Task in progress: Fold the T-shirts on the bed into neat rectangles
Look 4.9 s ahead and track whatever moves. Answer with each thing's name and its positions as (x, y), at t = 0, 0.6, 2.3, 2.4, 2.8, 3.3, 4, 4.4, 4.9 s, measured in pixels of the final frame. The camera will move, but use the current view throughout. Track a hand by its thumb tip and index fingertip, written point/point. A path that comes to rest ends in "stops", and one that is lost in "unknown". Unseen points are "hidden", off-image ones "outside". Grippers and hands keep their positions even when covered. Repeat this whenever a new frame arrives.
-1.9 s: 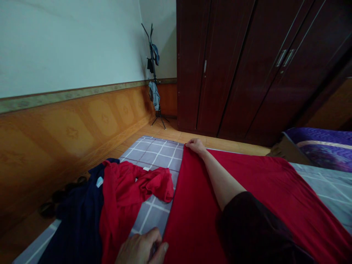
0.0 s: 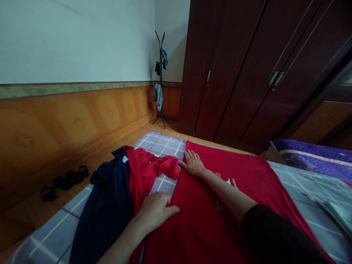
red T-shirt with printed graphic: (223, 202) (230, 207) (243, 218) (243, 218) (236, 210) (223, 205) (227, 204) stops
left hand: (177, 207)/(167, 213) (176, 210)/(165, 216) (178, 212)/(174, 207) (211, 221)/(208, 211) (327, 251)/(339, 251) outside outside (301, 262)/outside (307, 262)/(311, 263)
right hand: (180, 161)/(186, 151) (170, 195)/(175, 175) (262, 207)/(252, 202) (285, 195)/(273, 191) (285, 182)/(286, 181) (269, 166)/(271, 167) (267, 165)/(263, 162) (269, 164)/(264, 163) (264, 165)/(263, 167)

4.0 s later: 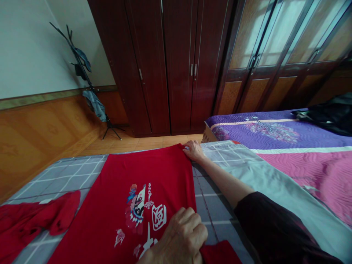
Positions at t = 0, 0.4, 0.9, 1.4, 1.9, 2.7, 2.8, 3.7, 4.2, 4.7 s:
red T-shirt with printed graphic: (143, 215) (144, 215) (143, 216) (143, 215) (142, 216) (138, 214) (135, 214) (135, 216) (133, 214) (142, 216)
left hand: (199, 245)/(198, 242) (192, 245)/(198, 242) (197, 240)/(197, 241) (190, 243)/(197, 243) (184, 232)/(184, 229) (180, 201)/(178, 215) (173, 201)/(177, 201) (171, 204)/(172, 206) (167, 205)/(170, 208) (205, 217)/(207, 220)
right hand: (183, 149)/(182, 147) (185, 148)/(183, 148) (181, 151)/(182, 152) (188, 146)/(190, 149) (187, 147)/(188, 149) (184, 147)/(186, 150) (185, 148)/(186, 150) stops

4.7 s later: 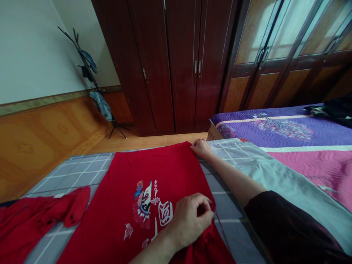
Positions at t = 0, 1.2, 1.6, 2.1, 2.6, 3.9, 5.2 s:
red T-shirt with printed graphic: (149, 213) (148, 212) (148, 211) (149, 211) (146, 213) (141, 223) (142, 223)
left hand: (211, 215)/(214, 218) outside/(246, 248) (204, 213)/(213, 211) (208, 220)/(220, 216) (207, 212)/(215, 209) (215, 229)/(210, 200) (227, 258)/(218, 208)
right hand: (192, 147)/(193, 149) (180, 151)/(184, 142) (174, 157)/(177, 148) (176, 155)/(180, 146) (180, 167)/(182, 153) outside outside

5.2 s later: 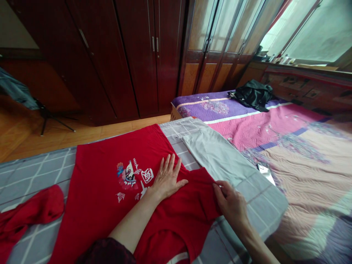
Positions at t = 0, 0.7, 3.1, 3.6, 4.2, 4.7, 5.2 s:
red T-shirt with printed graphic: (132, 187) (132, 196) (132, 196) (135, 191) (135, 191) (132, 199) (135, 190)
left hand: (187, 181)/(181, 161) (187, 258)/(186, 220) outside outside outside outside (75, 220)/(79, 213)

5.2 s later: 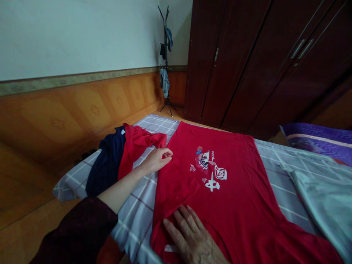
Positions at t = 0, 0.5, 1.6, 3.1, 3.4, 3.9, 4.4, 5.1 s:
left hand: (170, 157)/(172, 156) (166, 160)/(164, 162) (165, 163)/(164, 164) (175, 167)/(171, 166) (184, 191)/(186, 166) (187, 209)/(198, 184) (206, 247)/(225, 219) outside
right hand: (173, 243)/(164, 220) (168, 251)/(160, 225) (168, 240)/(160, 226) (169, 248)/(157, 233) (170, 249)/(158, 234) (169, 252)/(164, 236) (312, 246)/(302, 222) (304, 247)/(309, 251)

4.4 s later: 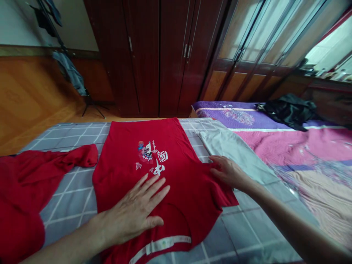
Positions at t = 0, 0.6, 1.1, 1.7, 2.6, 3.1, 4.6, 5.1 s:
left hand: (163, 223)/(171, 189) (191, 252)/(198, 217) (190, 249)/(197, 217) (171, 195)/(181, 187) (165, 186)/(171, 189) (166, 188)/(172, 190) unknown
right hand: (211, 168)/(207, 159) (209, 171)/(212, 172) (201, 160)/(205, 168) (203, 213)/(197, 196) (205, 205)/(202, 209) (189, 173)/(186, 161) (167, 123)/(172, 119) (121, 131)/(131, 124)

